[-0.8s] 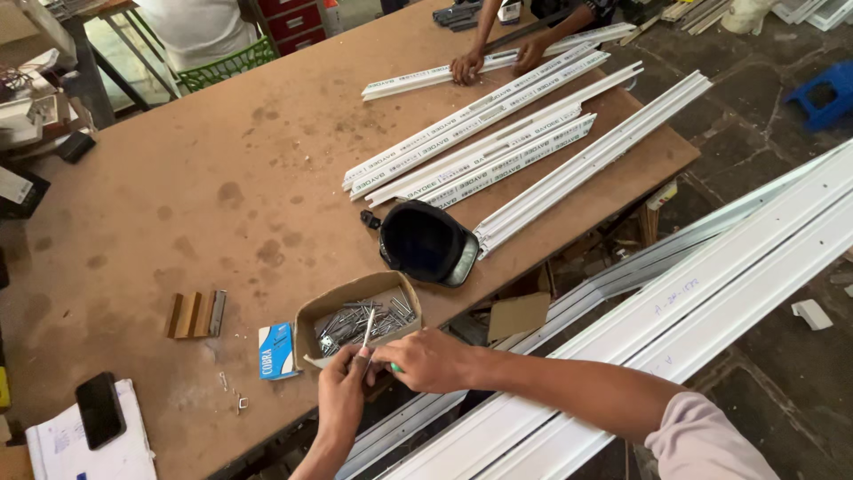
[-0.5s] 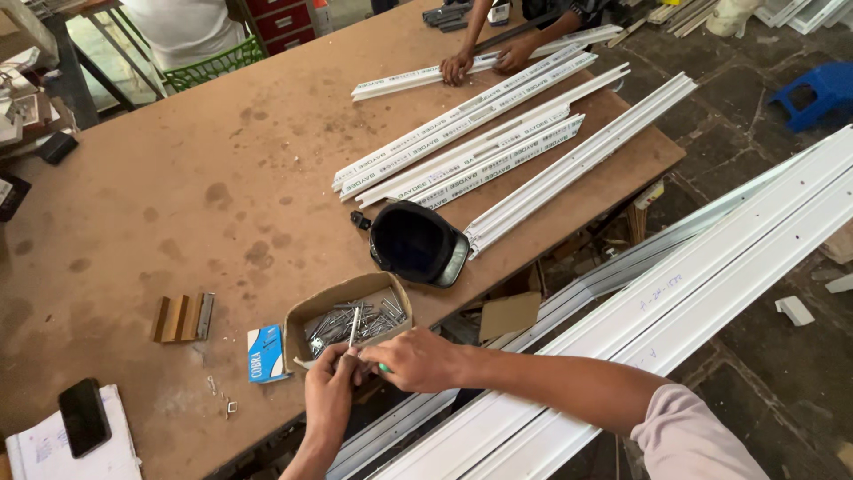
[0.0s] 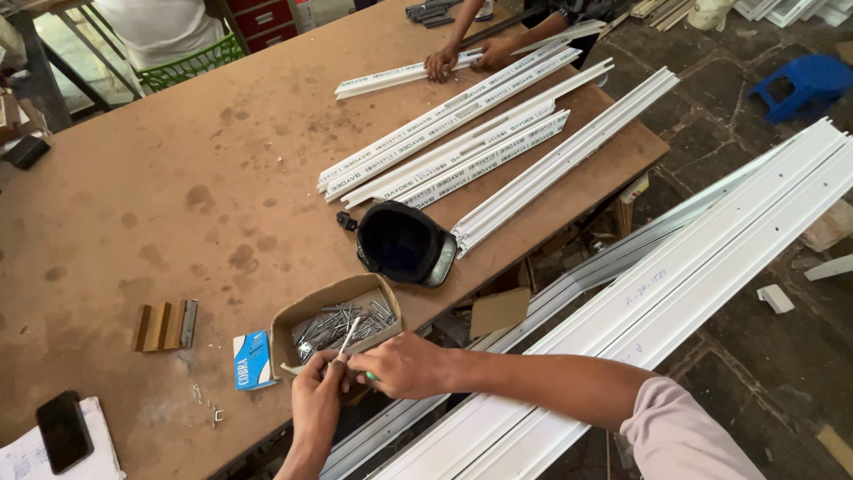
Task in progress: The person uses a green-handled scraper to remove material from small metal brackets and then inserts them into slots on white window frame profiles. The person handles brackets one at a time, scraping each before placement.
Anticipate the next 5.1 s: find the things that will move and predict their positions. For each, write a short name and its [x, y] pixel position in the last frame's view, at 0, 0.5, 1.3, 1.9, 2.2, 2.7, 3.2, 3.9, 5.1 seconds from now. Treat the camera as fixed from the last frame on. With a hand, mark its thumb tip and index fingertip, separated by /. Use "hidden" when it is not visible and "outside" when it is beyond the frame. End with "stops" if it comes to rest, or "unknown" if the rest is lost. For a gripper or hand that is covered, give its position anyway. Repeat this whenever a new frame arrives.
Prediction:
green-handled scraper: [368, 375] [357, 388] hidden hidden [391, 402] [375, 386] [367, 370] [358, 323] [402, 266]
small metal bracket: [348, 340] [351, 340] [356, 356] [383, 361] [377, 363] [364, 364] [345, 355] [336, 370] [327, 377]
left hand: [341, 356]/[349, 359] [341, 358]/[347, 354] [341, 365]/[348, 361] [367, 366]/[375, 370] [368, 370]/[374, 373] [361, 366]/[362, 370] [338, 360]/[344, 360] [343, 358]/[339, 361] [344, 366]/[335, 369]
right hand: [365, 380]/[353, 366] [358, 415]/[357, 392] [402, 416]/[402, 403] [406, 402]/[393, 404] [407, 402]/[396, 399] [415, 394]/[401, 387] [392, 381]/[359, 350] [396, 332]/[387, 316] [393, 320]/[394, 323]

